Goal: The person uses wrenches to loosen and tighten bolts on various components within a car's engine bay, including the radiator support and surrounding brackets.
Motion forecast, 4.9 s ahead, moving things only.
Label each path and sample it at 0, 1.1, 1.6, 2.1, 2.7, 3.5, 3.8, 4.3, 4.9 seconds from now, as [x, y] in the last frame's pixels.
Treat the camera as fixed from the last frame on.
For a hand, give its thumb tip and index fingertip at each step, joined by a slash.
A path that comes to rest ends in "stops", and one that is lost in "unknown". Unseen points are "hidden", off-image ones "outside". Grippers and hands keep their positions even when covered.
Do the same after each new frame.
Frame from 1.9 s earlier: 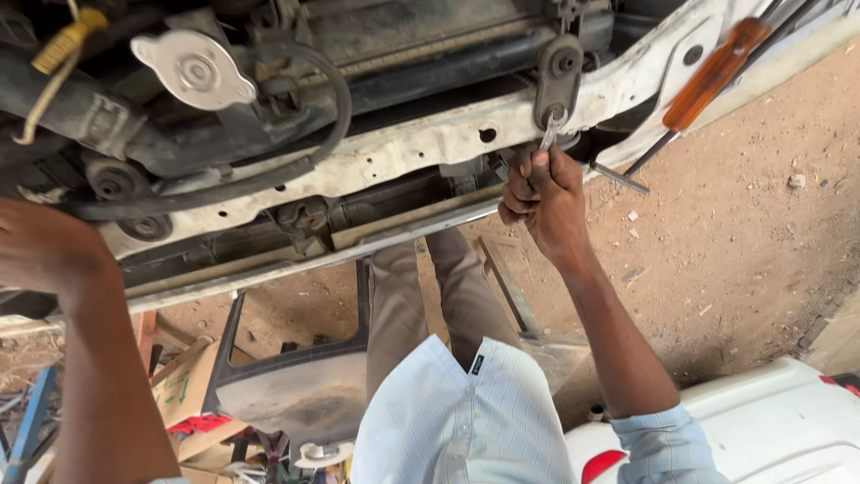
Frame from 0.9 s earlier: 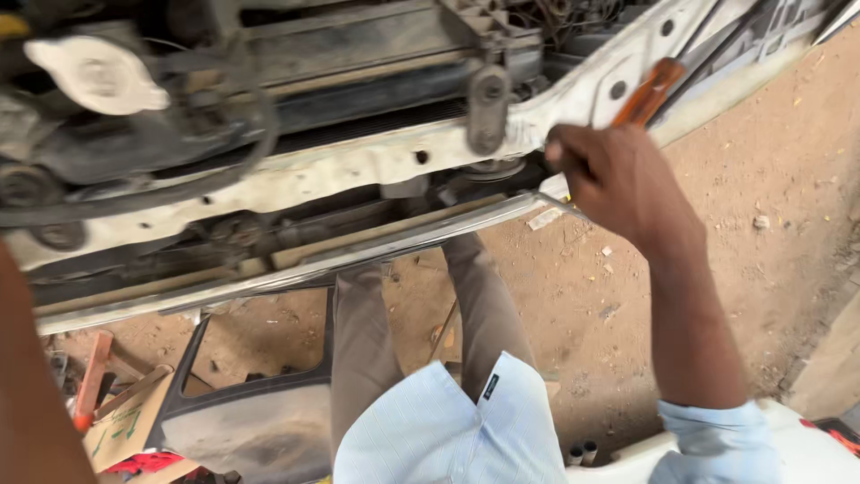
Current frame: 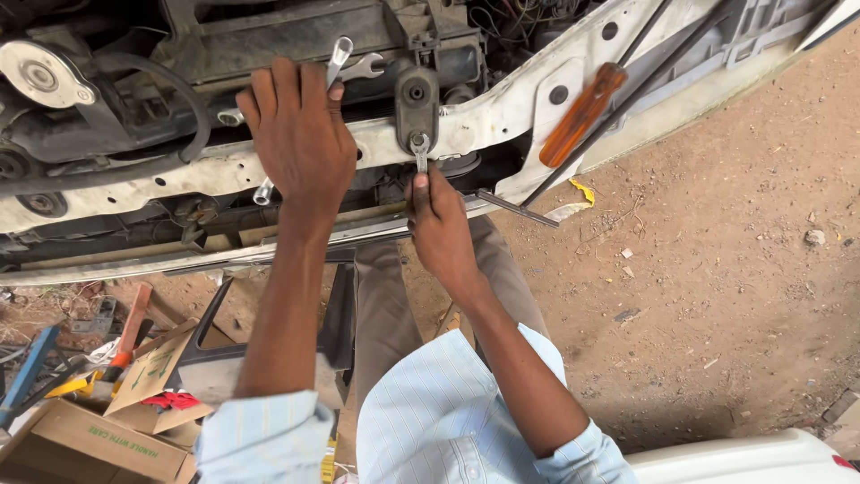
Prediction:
small silver combination wrench: [422, 175] [503, 344] outside [574, 413] [657, 413] [661, 392] [672, 374] [683, 299] hidden
bunch of long silver spanners: [304, 118] [260, 271] [268, 324] [341, 242] [504, 142] [606, 6] [616, 20] [643, 74] [643, 74]
left hand: [321, 84]/[314, 79] [254, 272]/[255, 261] [259, 312]/[264, 288] [336, 238]/[342, 236] [479, 157]/[500, 107] [582, 16]/outside [596, 31]/outside [603, 106]/[595, 76] [707, 481]/[713, 438]
right hand: [419, 175]/[414, 198] [517, 359]/[504, 319] [568, 479]/outside [588, 441]/[589, 424] [651, 422]/[666, 398] [658, 400]/[666, 377] [669, 385]/[676, 360] [671, 330]/[706, 295] [650, 405]/[665, 383]

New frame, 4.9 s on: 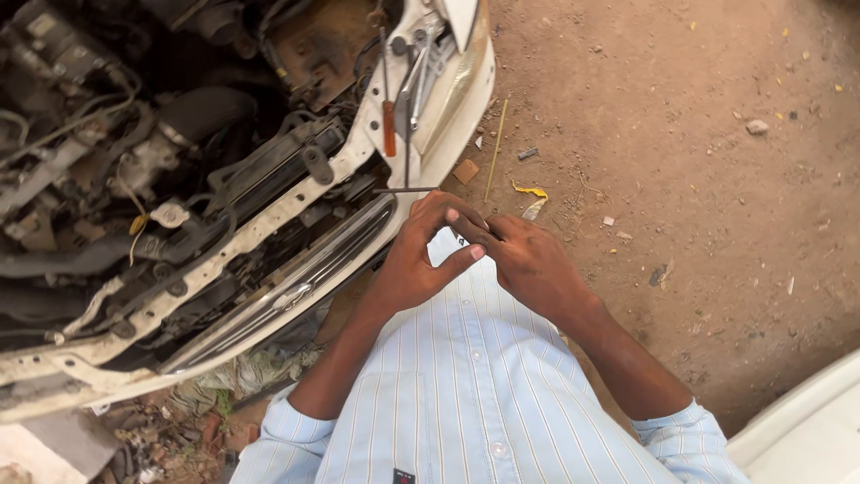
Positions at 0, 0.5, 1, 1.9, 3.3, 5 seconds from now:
small silver combination wrench: hidden hidden hidden [432, 264] [353, 207] [376, 177]
left hand: [482, 253]/[476, 228] [443, 316]/[435, 296] [427, 326]/[420, 308] [335, 305]/[338, 235] [279, 182]/[261, 176] [291, 166]/[260, 160]
right hand: [501, 254]/[461, 223] [470, 301]/[428, 284] [460, 315]/[426, 296] [439, 282]/[430, 226] [352, 207]/[350, 219] [379, 184]/[384, 181]

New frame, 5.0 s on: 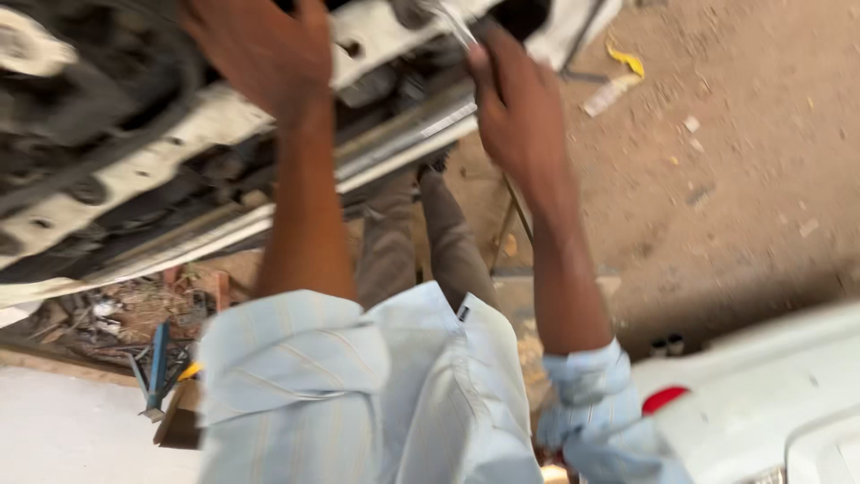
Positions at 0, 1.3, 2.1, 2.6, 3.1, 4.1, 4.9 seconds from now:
small silver combination wrench: [469, 43] [416, 83] [403, 62] [396, 75] [428, 46] [416, 7] [389, 70]
right hand: [477, 62]/[479, 52] [413, 84]/[410, 102] [406, 61]/[386, 92] [397, 78]/[384, 103] [443, 53]/[451, 48] [418, 5]/[427, 23] [390, 75]/[381, 107]

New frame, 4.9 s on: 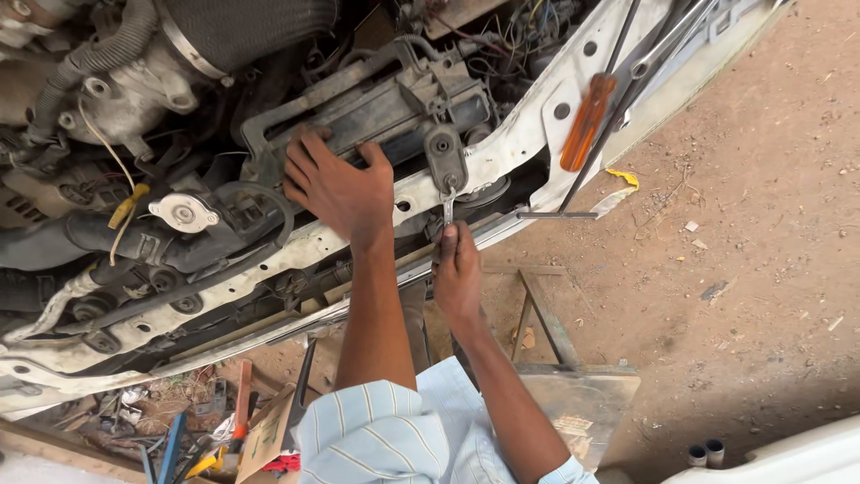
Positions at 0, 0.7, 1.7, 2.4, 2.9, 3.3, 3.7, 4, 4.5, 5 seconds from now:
small silver combination wrench: [449, 223] [435, 212] [465, 222] [485, 193] [460, 224] [444, 213] [443, 215] [472, 216] [493, 205] [447, 210]
right hand: [450, 228]/[438, 247] [434, 220]/[418, 230] [470, 228]/[457, 244] [493, 192]/[509, 207] [466, 228]/[455, 247] [447, 215]/[432, 237] [444, 222]/[430, 242] [473, 208]/[474, 205] [497, 206]/[484, 228] [446, 219]/[432, 237]

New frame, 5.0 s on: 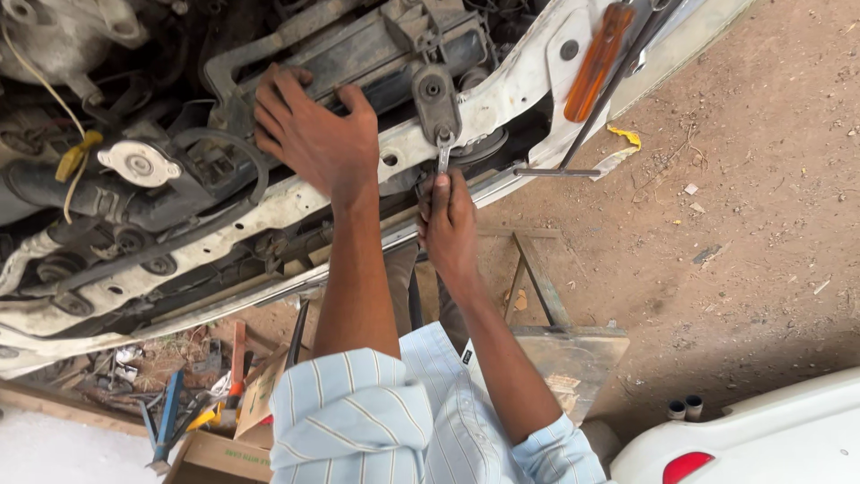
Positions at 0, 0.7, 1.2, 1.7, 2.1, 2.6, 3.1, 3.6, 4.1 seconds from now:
small silver combination wrench: [442, 169] [475, 160] [463, 180] [434, 178] [437, 170] [485, 145] [448, 177] [432, 180] [457, 166]
right hand: [441, 179]/[426, 199] [469, 171]/[478, 175] [466, 201]/[467, 191] [429, 182]/[418, 182] [430, 182]/[415, 192] [508, 141]/[509, 147] [453, 201]/[451, 200] [433, 194]/[416, 202] [465, 182]/[453, 184]

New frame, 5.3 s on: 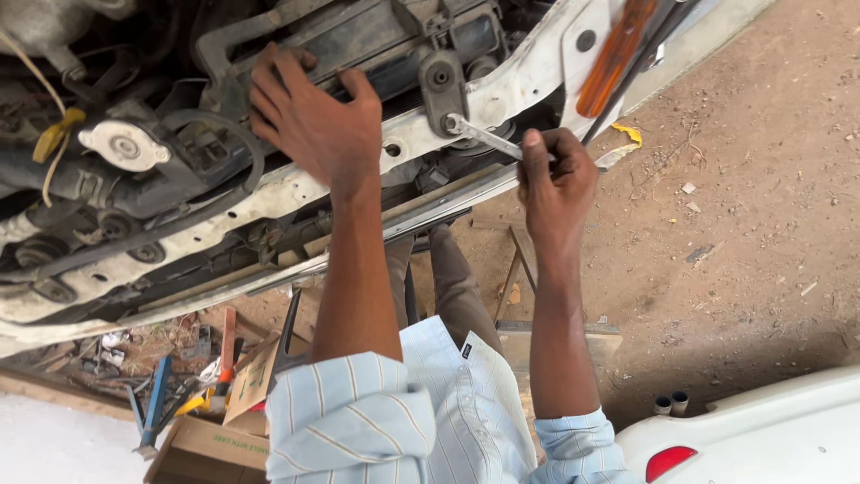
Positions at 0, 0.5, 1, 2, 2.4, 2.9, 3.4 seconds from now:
small silver combination wrench: [492, 140] [477, 90] [482, 115] [493, 164] [475, 166] [426, 160] [411, 145]
left hand: [339, 72]/[296, 56] [335, 69]/[300, 59] [336, 64]/[300, 56] [341, 29]/[247, 16] [325, 49]/[270, 31] [321, 62]/[289, 55] [320, 60]/[286, 51]
right hand: [529, 136]/[521, 162] [498, 32]/[521, 17] [407, 64]/[373, 32] [504, 192]/[522, 194] [486, 201]/[482, 184] [422, 192]/[419, 186] [391, 168]/[398, 166]

